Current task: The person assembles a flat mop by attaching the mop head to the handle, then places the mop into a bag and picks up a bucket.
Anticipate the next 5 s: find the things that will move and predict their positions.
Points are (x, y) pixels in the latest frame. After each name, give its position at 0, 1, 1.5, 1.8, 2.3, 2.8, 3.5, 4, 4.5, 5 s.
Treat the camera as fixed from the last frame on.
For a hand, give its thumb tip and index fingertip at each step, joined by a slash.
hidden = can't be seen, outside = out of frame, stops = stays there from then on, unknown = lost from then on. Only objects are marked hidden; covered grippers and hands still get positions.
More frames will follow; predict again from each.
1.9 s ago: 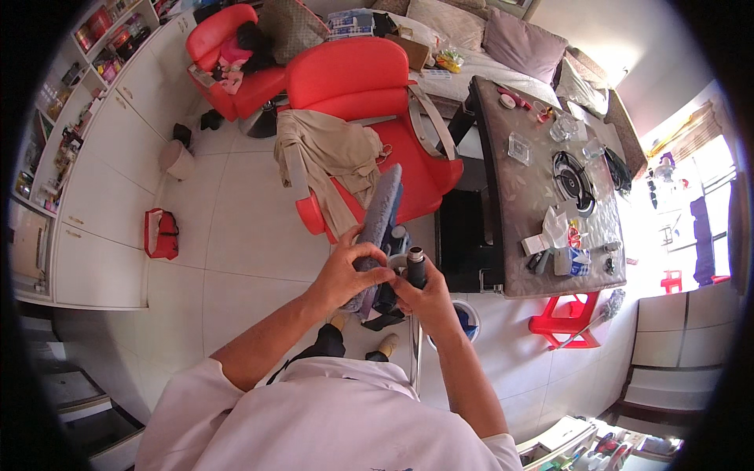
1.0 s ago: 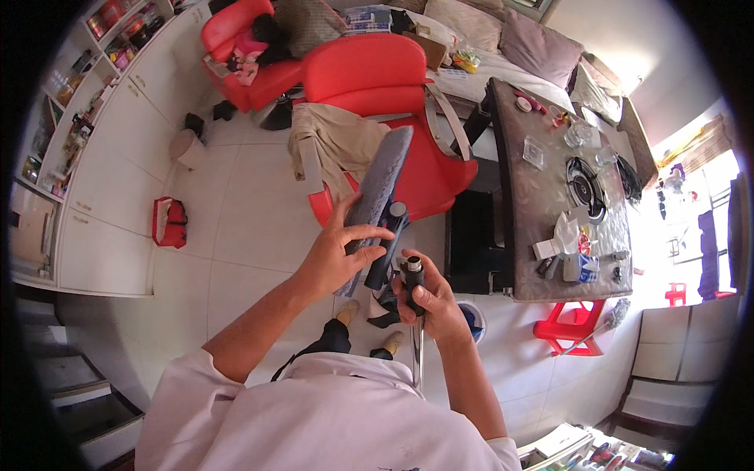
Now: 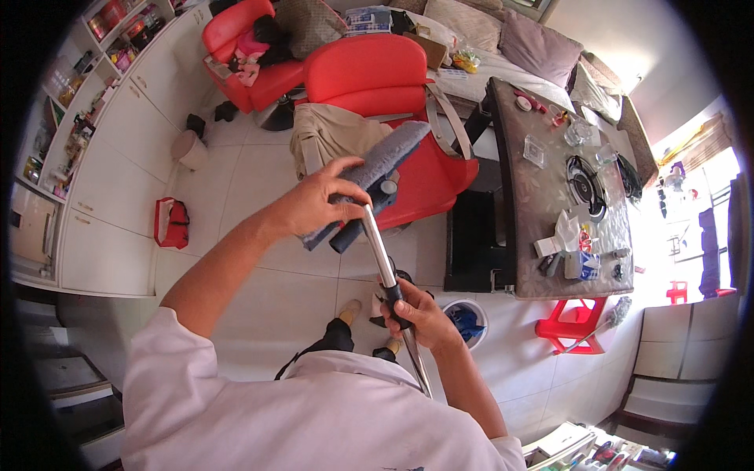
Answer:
blue and gray flat mop head: (370, 179) (259, 130) (265, 142) (274, 161) (279, 164) (261, 127) (261, 125) (267, 136) (266, 138) (267, 127)
silver telescopic mop handle: (395, 297) (423, 284) (403, 272) (385, 269) (376, 264) (383, 264) (376, 261) (375, 263) (371, 262) (365, 262)
left hand: (361, 216)/(367, 204) (244, 114)/(250, 118) (253, 128)/(258, 130) (270, 142)/(277, 146) (277, 143)/(284, 147) (263, 134)/(261, 117) (259, 127)/(249, 110) (256, 139)/(255, 127) (251, 136)/(256, 123) (251, 134)/(255, 117)
right hand: (400, 303)/(383, 284) (460, 322)/(453, 297) (449, 322)/(449, 308) (441, 334)/(442, 324) (435, 341)/(440, 335) (446, 358)/(446, 360) (437, 361)/(437, 362) stops

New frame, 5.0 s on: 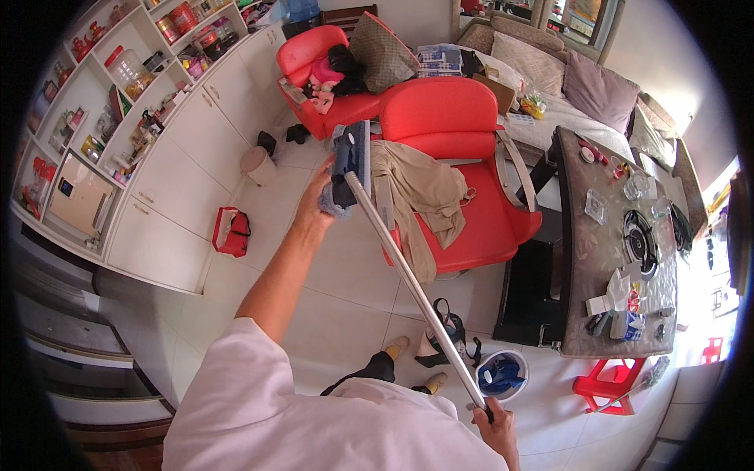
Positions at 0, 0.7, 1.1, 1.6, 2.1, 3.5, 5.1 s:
blue and gray flat mop head: (349, 165) (341, 158) (340, 148) (342, 144) (344, 145) (347, 161) (347, 130)
silver telescopic mop handle: (426, 306) (413, 308) (409, 309) (408, 312) (409, 312) (425, 311) (418, 311)
left hand: (333, 170)/(337, 153) (331, 170)/(342, 155) (331, 167)/(339, 150) (332, 166)/(335, 146) (335, 165)/(338, 149) (342, 172)/(344, 153) (321, 155)/(353, 155)
right hand: (479, 410)/(481, 410) (472, 415)/(478, 412) (469, 417)/(476, 411) (467, 418)/(474, 413) (464, 417)/(470, 412) (469, 421)/(472, 415) (461, 413)/(470, 409)

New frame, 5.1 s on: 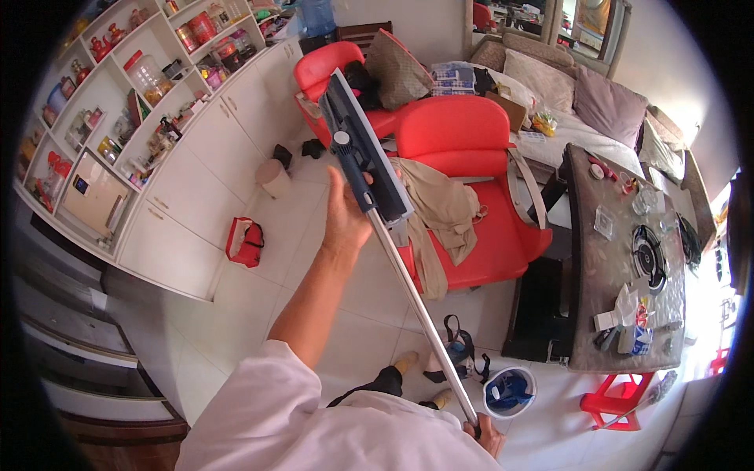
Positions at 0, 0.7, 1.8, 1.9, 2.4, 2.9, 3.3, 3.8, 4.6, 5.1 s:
blue and gray flat mop head: (362, 147) (380, 146) (409, 138) (407, 137) (408, 142) (423, 157) (429, 160) (436, 163) (419, 141) (419, 144)
silver telescopic mop handle: (428, 324) (422, 328) (444, 322) (444, 323) (435, 327) (438, 329) (441, 333) (445, 333) (452, 330) (467, 332)
left hand: (336, 170)/(367, 171) (358, 170)/(389, 162) (390, 141)/(395, 153) (393, 137)/(397, 154) (384, 143)/(396, 174) (401, 158)/(410, 183) (414, 165)/(416, 187) (426, 169)/(424, 188) (439, 186)/(445, 170) (444, 197)/(441, 187)
right hand: (467, 424)/(476, 420) (452, 424)/(454, 420) (458, 407)/(465, 396) (458, 407)/(466, 397) (455, 407)/(445, 409) (457, 403)/(439, 411) (457, 407)/(442, 411) (460, 404)/(444, 410) (475, 397)/(451, 413) (493, 394)/(469, 410)

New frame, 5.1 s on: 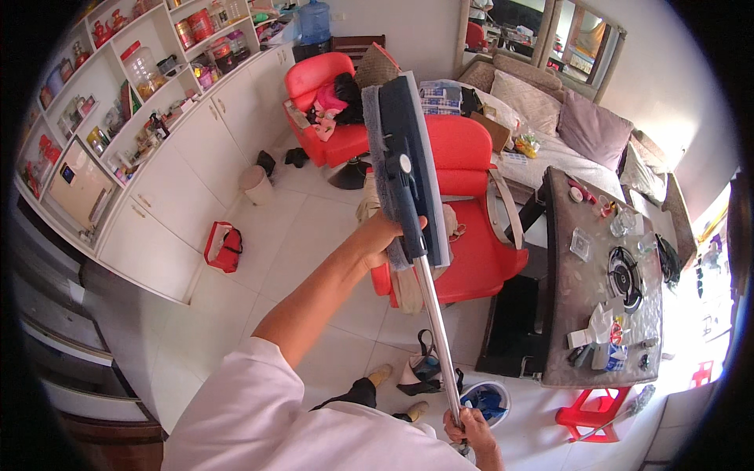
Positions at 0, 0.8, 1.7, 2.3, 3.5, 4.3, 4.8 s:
blue and gray flat mop head: (405, 167) (392, 171) (387, 175) (398, 184) (459, 214) (445, 303) (404, 376)
silver telescopic mop handle: (442, 347) (438, 344) (443, 348) (473, 341) (465, 382) (549, 419) (562, 437)
left hand: (425, 220)/(423, 209) (414, 219)/(409, 210) (404, 212)/(394, 205) (416, 222)/(408, 214) (471, 275)/(454, 253) (404, 296)/(441, 252) (420, 388)/(419, 377)
right hand: (466, 407)/(443, 422) (458, 404)/(435, 426) (451, 404)/(444, 412) (482, 389)/(477, 399) (468, 339)/(465, 332) (504, 384)/(511, 366) (487, 430)/(491, 412)

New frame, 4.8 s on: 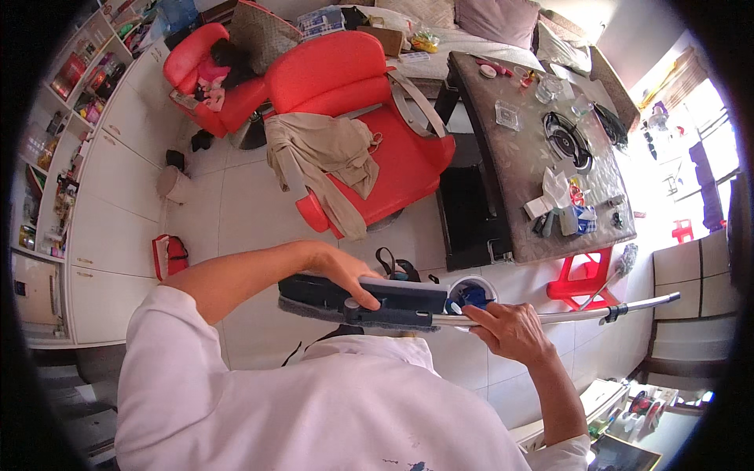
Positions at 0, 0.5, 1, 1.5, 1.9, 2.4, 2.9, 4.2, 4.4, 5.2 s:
blue and gray flat mop head: (359, 303) (352, 314) (353, 308) (376, 334) (378, 332) (366, 202) (342, 154) (352, 140) (357, 135) (364, 145)
silver telescopic mop handle: (560, 317) (555, 302) (556, 289) (556, 234) (553, 223) (553, 301) (431, 273) (427, 266) (424, 265) (466, 294)
left hand: (377, 309)/(378, 297) (397, 315)/(410, 296) (402, 307)/(413, 286) (416, 323)/(413, 325) (412, 317)/(412, 319) (273, 111)/(244, 90) (383, 197)/(360, 178) (381, 206)/(349, 167) (385, 205)/(355, 166) (390, 183)/(376, 163)
right hand: (473, 331)/(469, 310) (467, 329)/(464, 313) (472, 318)/(468, 301) (489, 295)/(488, 276) (487, 282)/(487, 266) (488, 262)/(490, 253) (419, 267)/(426, 264) (421, 265)/(424, 275) (418, 264)/(420, 274) (444, 232)/(438, 251)

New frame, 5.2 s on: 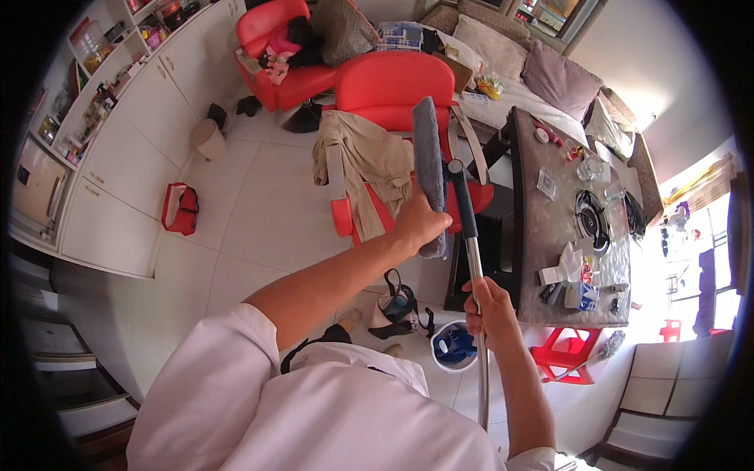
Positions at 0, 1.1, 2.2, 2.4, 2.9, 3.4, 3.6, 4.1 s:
blue and gray flat mop head: (430, 174) (423, 201) (409, 226) (407, 225) (409, 214) (407, 183) (415, 191) (424, 185)
silver telescopic mop handle: (482, 336) (515, 351) (506, 363) (508, 368) (509, 365) (439, 356) (441, 357) (432, 298)
left hand: (443, 217)/(434, 194) (445, 231)/(437, 229) (420, 216)/(420, 197) (419, 211)/(419, 197) (414, 183)/(417, 170) (418, 236)/(405, 210) (417, 243)/(412, 217) (421, 247)/(419, 224)
right hand: (480, 277)/(467, 292) (487, 270)/(479, 291) (469, 279)/(461, 300) (468, 276)/(460, 298) (471, 264)/(462, 286) (430, 286)/(434, 297) (433, 292)/(438, 302) (423, 301)/(432, 306)

